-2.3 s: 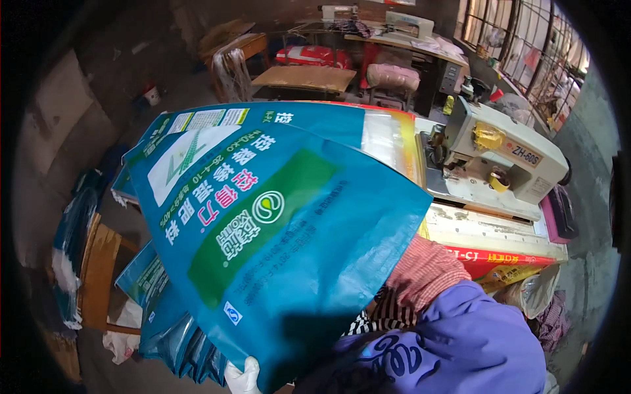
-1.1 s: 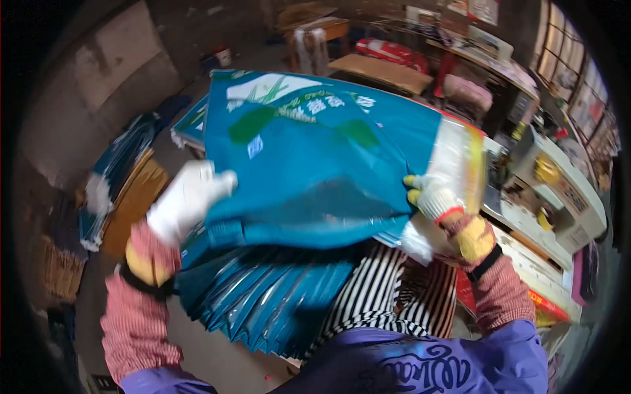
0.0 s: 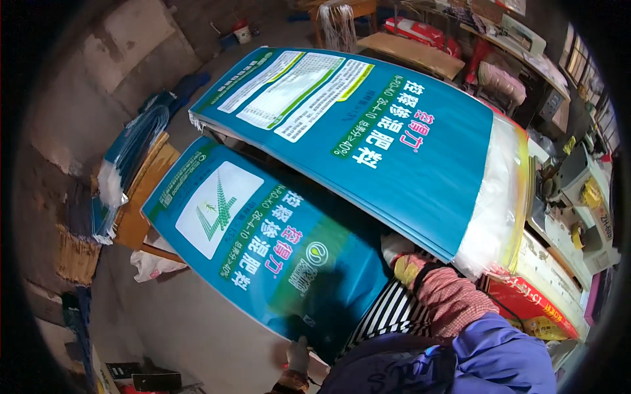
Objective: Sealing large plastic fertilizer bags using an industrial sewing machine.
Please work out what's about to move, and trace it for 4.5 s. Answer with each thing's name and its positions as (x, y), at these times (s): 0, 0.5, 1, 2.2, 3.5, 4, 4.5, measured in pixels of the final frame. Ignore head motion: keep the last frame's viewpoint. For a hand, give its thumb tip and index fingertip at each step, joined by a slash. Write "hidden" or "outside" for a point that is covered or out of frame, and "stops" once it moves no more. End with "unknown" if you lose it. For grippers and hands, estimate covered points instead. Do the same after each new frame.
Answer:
teal fertilizer bag with clear liner: (268, 241) (271, 245) (305, 259) stops
teal fertilizer bag with clear liner: (365, 128) (365, 128) (370, 132) (357, 118) (348, 117) (377, 157) (363, 157)
left hand: (311, 340)/(312, 343) (292, 331)/(288, 333) (479, 217)/(474, 210) (470, 204)/(472, 197) (525, 50)/(523, 45) (554, 72)/(551, 69) (552, 72)/(548, 67)
right hand: (381, 234)/(388, 233) (393, 263)/(399, 251) (496, 261)/(486, 261) (480, 132)/(482, 126) (423, 218)/(423, 209) (530, 250)/(546, 245) (503, 237)/(502, 232)

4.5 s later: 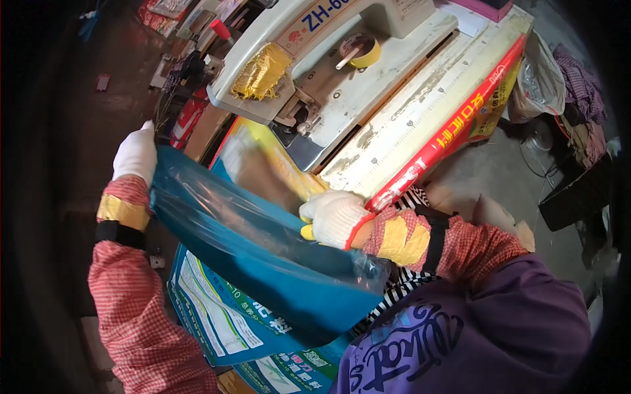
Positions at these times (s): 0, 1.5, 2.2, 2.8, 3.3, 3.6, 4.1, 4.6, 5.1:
teal fertilizer bag with clear liner: (256, 271) (297, 259) (262, 257) (233, 222) (233, 221) (236, 227) (210, 205) (224, 207) (228, 227)
left hand: (147, 139)/(148, 134) (260, 131)/(260, 123) (323, 166)/(313, 151) (288, 271)/(227, 253) (357, 312)/(341, 307) (365, 306)/(353, 300) (325, 262)/(304, 254) (353, 270)/(336, 264) (371, 293)/(350, 290)
right hand: (308, 231)/(310, 219) (379, 221)/(395, 237) (306, 125)/(315, 118) (306, 158)/(302, 154) (322, 254)/(322, 248) (314, 174)/(322, 157) (294, 176)/(296, 172) (290, 151)/(296, 156) (305, 153)/(304, 167)

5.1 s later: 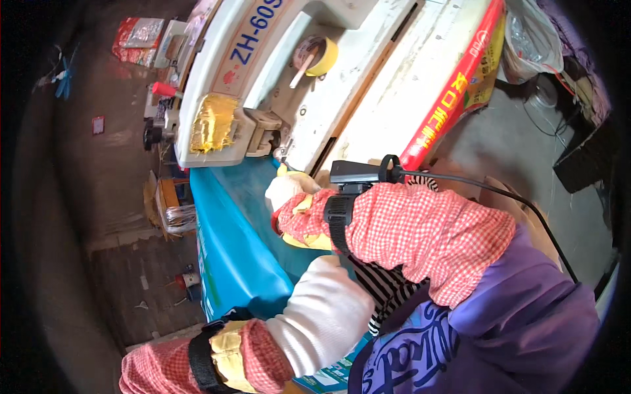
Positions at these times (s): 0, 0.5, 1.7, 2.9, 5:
teal fertilizer bag with clear liner: (242, 246) (218, 225) (179, 272) (231, 325) outside
left hand: (357, 316)/(336, 315) (324, 279)/(323, 267) (237, 310)/(234, 311) (273, 350)/(268, 345) (346, 363)/(342, 356)
right hand: (290, 174)/(292, 188) (313, 155)/(308, 152) (267, 189)/(257, 182) (345, 335)/(338, 335) (316, 331)/(309, 327)

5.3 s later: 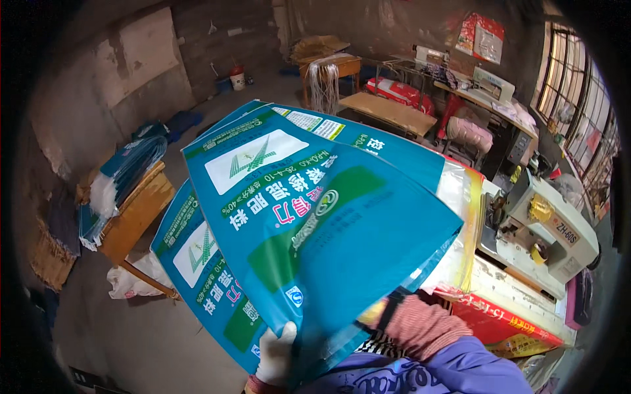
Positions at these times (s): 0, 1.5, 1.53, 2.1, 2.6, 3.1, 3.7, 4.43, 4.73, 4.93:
teal fertilizer bag with clear liner: (301, 212) (260, 278) (260, 277) (306, 259) stops
teal fertilizer bag with clear liner: (375, 146) (375, 146) (375, 146) (375, 146) (375, 146) (405, 190) (394, 186) (368, 179) (382, 196) (369, 202)
left hand: (296, 330)/(298, 322) (246, 360)/(244, 363) (248, 358)/(247, 362) (255, 343)/(260, 351) (342, 315)/(334, 320) (418, 263)/(416, 259) (426, 245)/(415, 240) (314, 174)/(313, 169) (345, 347)/(347, 350) (433, 267)/(438, 254)
right hand: (342, 275)/(337, 266) (339, 277)/(345, 279) (341, 277)/(347, 280) (345, 278)/(350, 271) (376, 312)/(374, 305) (448, 248)/(438, 256) (424, 226)/(422, 238) (439, 174)/(429, 175) (467, 187)/(449, 171) (409, 196)/(414, 190)

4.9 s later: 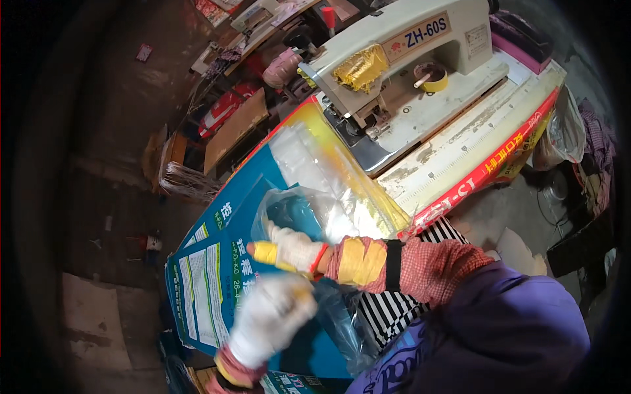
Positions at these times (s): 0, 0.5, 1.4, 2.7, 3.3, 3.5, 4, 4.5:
teal fertilizer bag with clear liner: (251, 291) (254, 308) (274, 270) (334, 292) (337, 290) (335, 291) (325, 276) (289, 242)
left hand: (315, 307)/(307, 293) (251, 211)/(256, 189) (236, 93)/(233, 95) (329, 146)/(333, 143) (338, 150)/(334, 143) (335, 153)/(332, 148) (314, 129)/(311, 127) (358, 131)/(346, 125)
right hand: (261, 251)/(264, 229) (272, 287)/(263, 256) (379, 231)/(381, 200) (450, 250)/(442, 234) (441, 231)/(451, 259) (435, 235)/(440, 251) (413, 224)/(417, 216) (369, 165)/(368, 159)

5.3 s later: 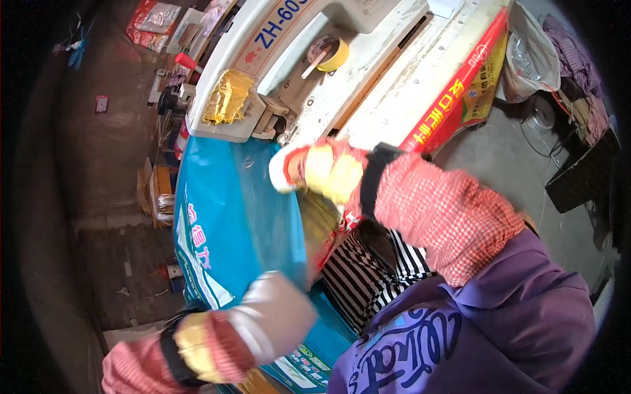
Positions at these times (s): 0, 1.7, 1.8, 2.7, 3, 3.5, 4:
teal fertilizer bag with clear liner: (232, 231) (234, 226) (232, 224) (219, 226) (227, 234) stops
left hand: (283, 329)/(274, 327) (349, 321)/(328, 319) (350, 323)/(330, 320) (291, 291)/(287, 285) (393, 276)/(368, 272) (301, 209)/(290, 205) (290, 235)/(288, 233)
right hand: (288, 185)/(286, 183) (284, 168)/(284, 177) (285, 168)/(284, 178) (302, 181)/(301, 172) (317, 195)/(314, 183) (319, 219)/(320, 177) (327, 196)/(324, 182)

